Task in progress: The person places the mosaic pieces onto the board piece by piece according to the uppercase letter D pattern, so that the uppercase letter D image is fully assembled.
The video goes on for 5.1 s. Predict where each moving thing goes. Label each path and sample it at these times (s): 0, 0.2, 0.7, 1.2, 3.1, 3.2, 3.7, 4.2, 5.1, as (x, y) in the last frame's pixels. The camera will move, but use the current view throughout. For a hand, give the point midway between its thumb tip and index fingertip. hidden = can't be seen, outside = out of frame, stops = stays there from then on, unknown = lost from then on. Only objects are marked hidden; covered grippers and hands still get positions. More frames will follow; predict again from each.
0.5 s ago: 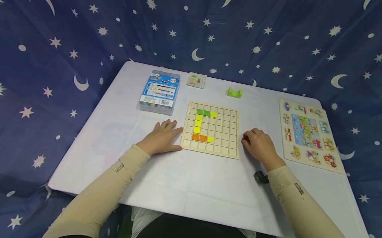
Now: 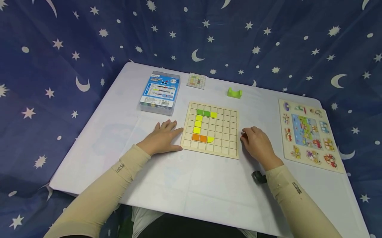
red square mosaic piece: (244, 135) (231, 131) (218, 127) stops
green quarter-circle mosaic piece: (257, 140) (257, 140) (257, 140) (257, 140) (245, 136) (239, 134) (218, 135) stops
right hand: (241, 135) (230, 131) (215, 129) (220, 127) (243, 137) (237, 136) (216, 135) (218, 135) (252, 141)

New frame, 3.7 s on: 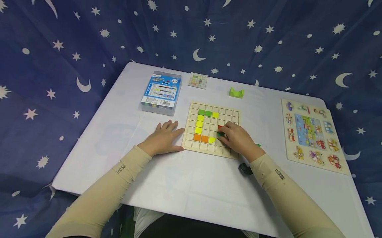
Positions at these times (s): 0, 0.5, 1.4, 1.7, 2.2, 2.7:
right hand: (218, 136) (220, 135) (254, 142) (253, 145) (250, 144) unknown

